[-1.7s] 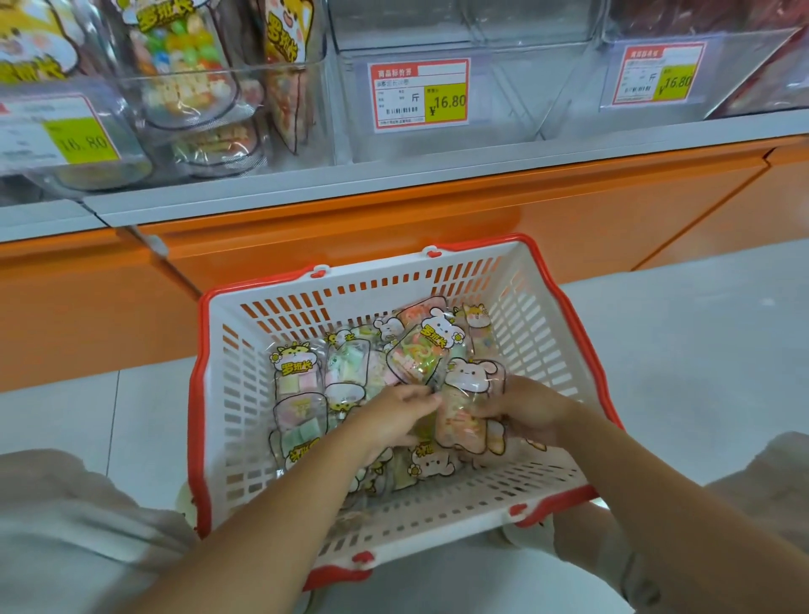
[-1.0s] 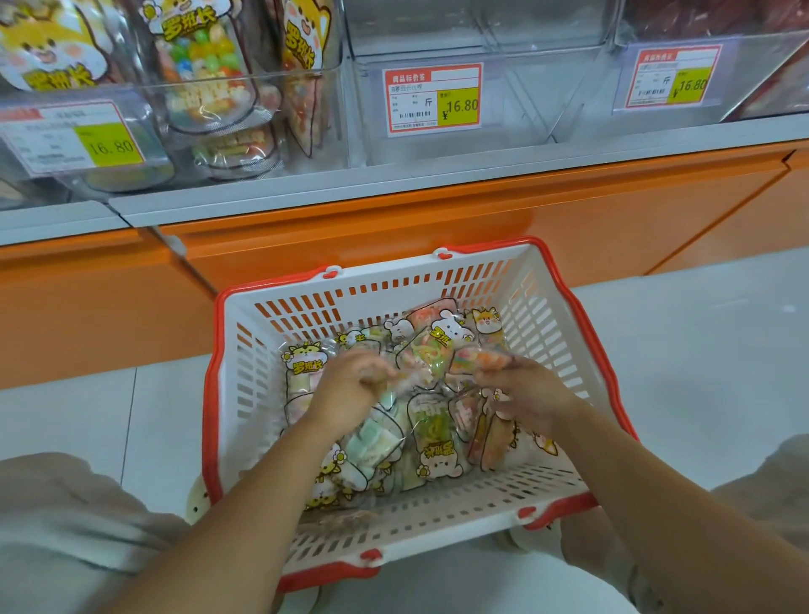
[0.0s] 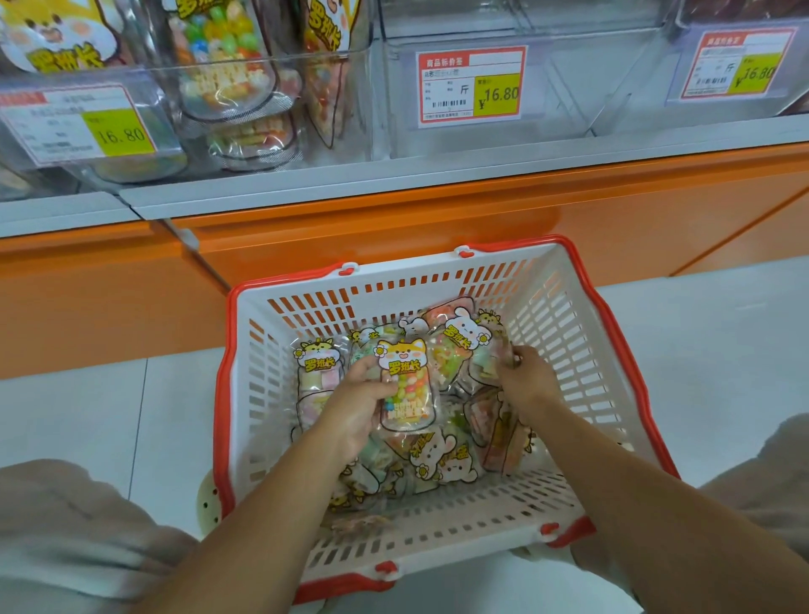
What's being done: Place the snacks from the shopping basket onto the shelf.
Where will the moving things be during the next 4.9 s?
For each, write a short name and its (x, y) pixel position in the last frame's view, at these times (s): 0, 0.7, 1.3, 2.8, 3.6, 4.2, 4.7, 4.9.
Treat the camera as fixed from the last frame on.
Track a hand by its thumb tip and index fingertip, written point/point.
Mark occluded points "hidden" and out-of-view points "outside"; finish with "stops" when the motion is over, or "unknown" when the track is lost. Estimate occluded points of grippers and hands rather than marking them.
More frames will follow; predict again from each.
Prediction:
rabbit packet of orange candy: (503, 437) (503, 437) (503, 437) (503, 437) (504, 431) (506, 443) (508, 456) (508, 456)
fox packet of jelly beans: (406, 384) (396, 374) (387, 379) (360, 370) (364, 367) (364, 374) (362, 391) (373, 392)
fox packet of jelly beans: (501, 352) (435, 372) (424, 384) (396, 371) (399, 374) (399, 368) (395, 370) (407, 370)
fox packet of jelly beans: (565, 451) (565, 451) (553, 456) (411, 382) (416, 386) (413, 396) (421, 402) (434, 395)
left hand: (397, 388)/(390, 361) (433, 381)/(400, 360) (414, 384)/(405, 371) (396, 372)/(359, 351) (399, 378)/(360, 351) (397, 384)/(382, 366) (391, 380)/(384, 370) (408, 377)/(399, 367)
right hand: (500, 355)/(507, 351) (485, 356)/(483, 357) (553, 415)/(547, 415) (508, 399)/(513, 404) (505, 403)/(516, 417) (415, 392)/(434, 379) (464, 383)/(468, 360) (453, 371)/(453, 361)

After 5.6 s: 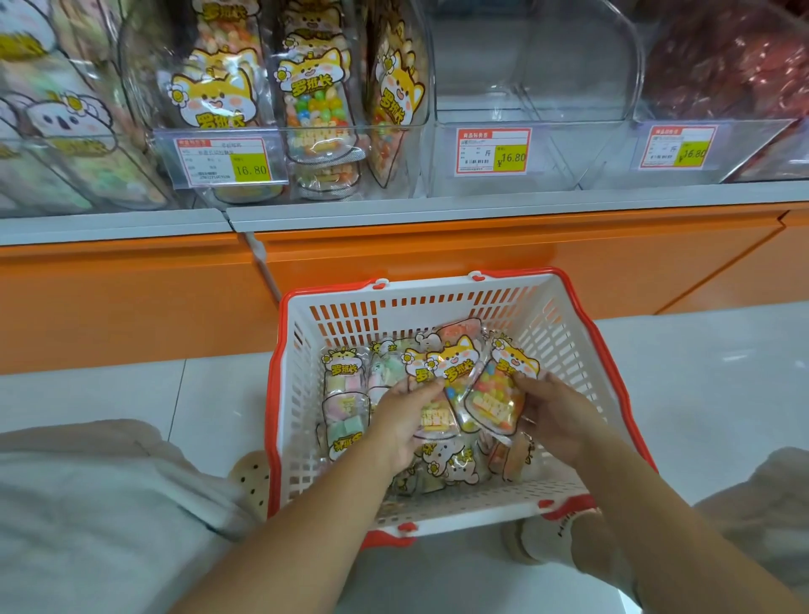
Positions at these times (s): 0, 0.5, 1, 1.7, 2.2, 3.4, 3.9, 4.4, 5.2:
fox packet of jelly beans: (429, 395) (412, 367) (363, 284) outside (318, 11) (307, 13) stops
fox packet of jelly beans: (458, 380) (436, 373) (377, 288) outside (312, 13) hidden hidden hidden hidden
fox packet of jelly beans: (501, 389) (464, 383) (401, 296) outside (321, 30) (307, 26) stops
rabbit packet of gummy candy: (432, 453) (432, 453) (432, 453) (432, 453) (432, 453) (432, 453) (459, 407) (492, 426) (492, 426)
pastel marshmallow packet: (388, 375) (388, 375) (388, 375) (388, 375) (388, 375) (388, 375) (388, 375) (384, 367) (361, 372)
left hand: (453, 376)/(442, 380) (453, 361)/(438, 363) (370, 268)/(365, 254) (271, 25)/outside (300, 44)/outside (400, 385)/(400, 366) (386, 398)/(386, 387) (355, 389)/(356, 369) (362, 379)/(350, 366)
right hand: (510, 380)/(513, 375) (471, 365)/(474, 358) (382, 293)/(387, 264) outside (299, 23)/outside (441, 402)/(447, 395) (472, 397)/(476, 407) (391, 378)/(410, 351) (415, 404)/(417, 384)

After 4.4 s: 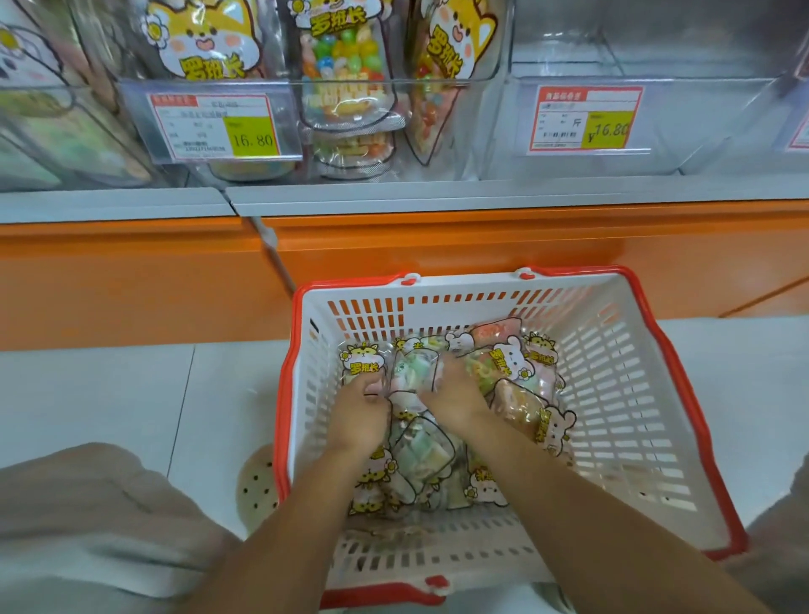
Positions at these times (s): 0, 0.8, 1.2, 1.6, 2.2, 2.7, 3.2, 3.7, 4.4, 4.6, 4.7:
pastel marshmallow packet: (412, 377) (385, 385) (381, 385) (378, 388) (366, 372) (351, 363) (352, 368) (353, 369) (415, 391) (412, 371) (427, 361)
pastel marshmallow packet: (421, 453) (421, 453) (414, 448) (451, 415) (399, 392) (385, 383) (384, 393) (384, 394) (424, 391) (429, 383) (447, 380)
pastel marshmallow packet: hidden (432, 389) (432, 389) (432, 389) (432, 389) (432, 389) (431, 389) (425, 380) (449, 398) (461, 397) (480, 389)
left hand: (376, 394)/(378, 370) (385, 386)/(371, 367) (380, 383)/(369, 364) (380, 388)/(376, 379) (399, 374)/(374, 363) (385, 374)/(363, 355) (385, 378)/(355, 360) (385, 380)/(357, 362) (426, 363)/(431, 369) (459, 391)/(408, 351) (474, 392)/(411, 328)
right hand: (417, 384)/(439, 351) (443, 415)/(445, 390) (417, 455)/(444, 420) (458, 402)/(479, 393) (460, 418)/(431, 399) (437, 419)/(455, 402) (429, 391)/(440, 410) (432, 391)/(434, 394) (484, 421)/(462, 418) (517, 414)/(490, 381) (522, 375)/(540, 325)

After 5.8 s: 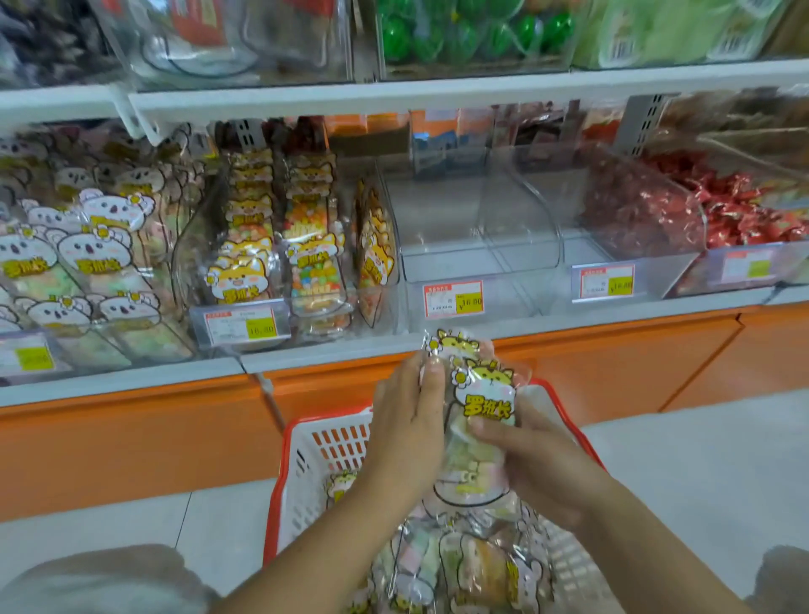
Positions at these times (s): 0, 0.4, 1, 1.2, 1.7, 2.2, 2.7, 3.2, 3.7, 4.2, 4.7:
pastel marshmallow packet: (453, 392) (462, 182) (412, 218) stops
pastel marshmallow packet: (465, 418) (471, 188) (416, 226) (415, 225) (417, 225) (417, 225) hidden hidden hidden hidden hidden
pastel marshmallow packet: (477, 433) (478, 188) (419, 229) (419, 230) (424, 241) stops
pastel marshmallow packet: (415, 567) (415, 567) (415, 567) (415, 567) (415, 567) (415, 567) (374, 555) (390, 529) (366, 512) (359, 504) (394, 539)
pastel marshmallow packet: hidden hidden hidden hidden hidden hidden hidden hidden (410, 578) (416, 547) (437, 511)
left hand: (433, 347)/(445, 338) (421, 233)/(401, 186) (412, 228)/(416, 186) (412, 229)/(413, 184) (417, 240)/(416, 199) (387, 497)/(379, 480) (353, 554)/(352, 524) (371, 515)/(367, 517) (351, 510)/(347, 512) (341, 502)/(339, 499) (396, 496)/(396, 489)
right hand: (466, 420)/(455, 372) (458, 189)/(463, 179) (417, 237)/(429, 217) (415, 245)/(423, 227) (443, 205)/(451, 180) (436, 494)/(431, 482) (396, 562)/(391, 553) (399, 513)/(401, 508) (446, 587)/(398, 534) (430, 535)/(418, 521) (443, 475)/(443, 494)

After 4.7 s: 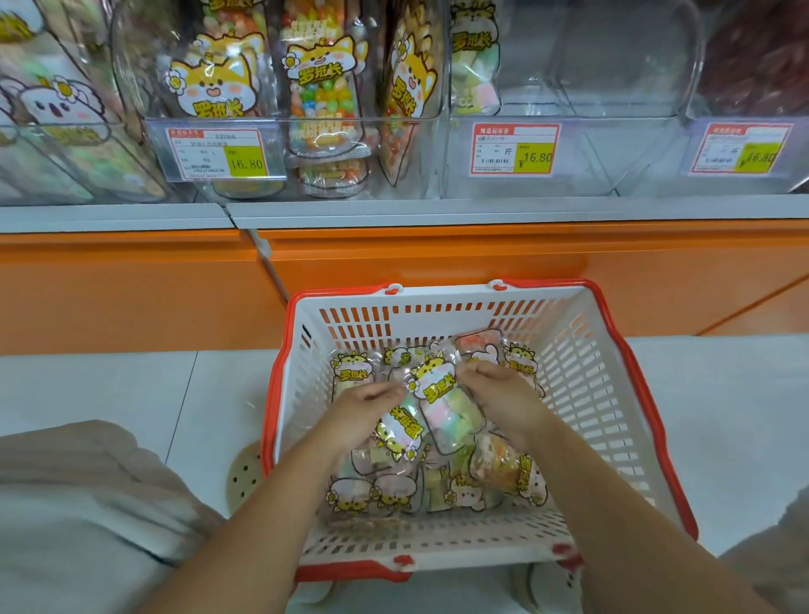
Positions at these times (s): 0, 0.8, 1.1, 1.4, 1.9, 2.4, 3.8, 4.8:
pastel marshmallow packet: (396, 424) (387, 385) (354, 379) (339, 383) (340, 384) (362, 384) (377, 370) (415, 347)
pastel marshmallow packet: (444, 403) (438, 382) (391, 390) (371, 392) (371, 394) (396, 396) (407, 370) (431, 355)
pink marshmallow packet: (414, 387) (414, 387) (414, 387) (414, 387) (410, 391) (456, 375) (416, 404) (451, 373)
left hand: (402, 383)/(403, 376) (398, 377)/(390, 378) (388, 396)/(356, 378) (369, 392)/(329, 379) (370, 392)/(339, 382) (401, 395)/(364, 382) (411, 393)/(378, 375) (414, 313)/(426, 311)
right hand: (455, 369)/(452, 387) (463, 362)/(457, 375) (442, 376)/(423, 369) (433, 409)/(426, 368) (425, 404)/(421, 370) (461, 375)/(452, 370) (416, 390)/(436, 358) (439, 367)/(440, 336)

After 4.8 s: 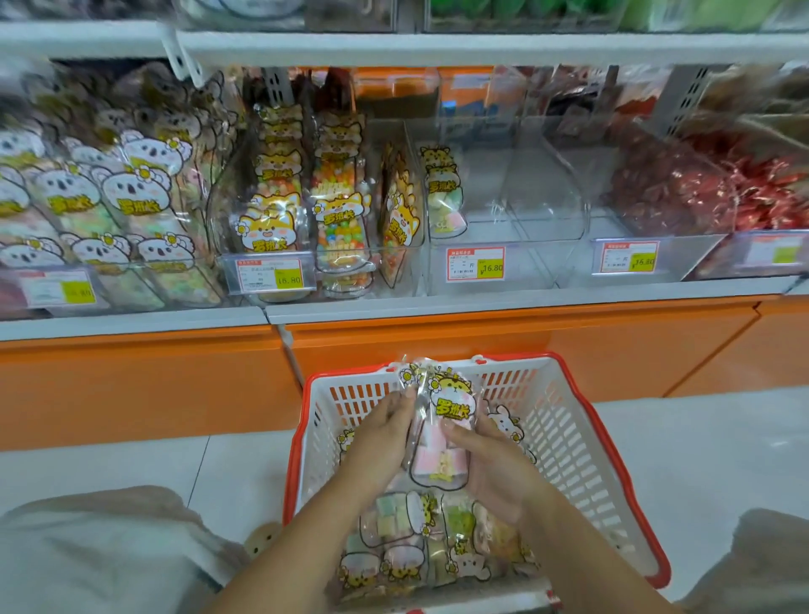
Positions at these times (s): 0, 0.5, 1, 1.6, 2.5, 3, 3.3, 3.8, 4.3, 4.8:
pastel marshmallow packet: (415, 411) (505, 176) (444, 212) (451, 200) hidden hidden hidden hidden hidden hidden
pastel marshmallow packet: (427, 418) (520, 184) (447, 219) (454, 208) hidden hidden hidden hidden hidden hidden
pink marshmallow packet: (444, 430) (541, 193) (451, 227) stops
pastel marshmallow packet: (399, 516) (399, 516) (399, 516) (399, 516) (399, 516) (414, 497) (375, 482) (366, 486) (375, 475) (351, 449)
pastel marshmallow packet: hidden (424, 464) (424, 464) (424, 464) (424, 464) (424, 464) (419, 463) (419, 465) (404, 473) (385, 456)
left hand: (412, 384)/(421, 384) (448, 210)/(433, 171) (436, 203)/(412, 156) (440, 228)/(436, 194) (364, 491)/(374, 477) (412, 507)/(412, 490) (378, 486)/(373, 492) (369, 489)/(370, 477) (399, 471)/(401, 476) (383, 466)/(363, 454)
right hand: (434, 427)/(433, 405) (528, 193)/(523, 182) (441, 235)/(447, 231) (513, 196)/(518, 171) (402, 555)/(398, 482) (413, 466)/(412, 466) (434, 469)/(422, 441) (432, 475)/(429, 460) (428, 495)/(403, 457) (408, 519)/(410, 491)

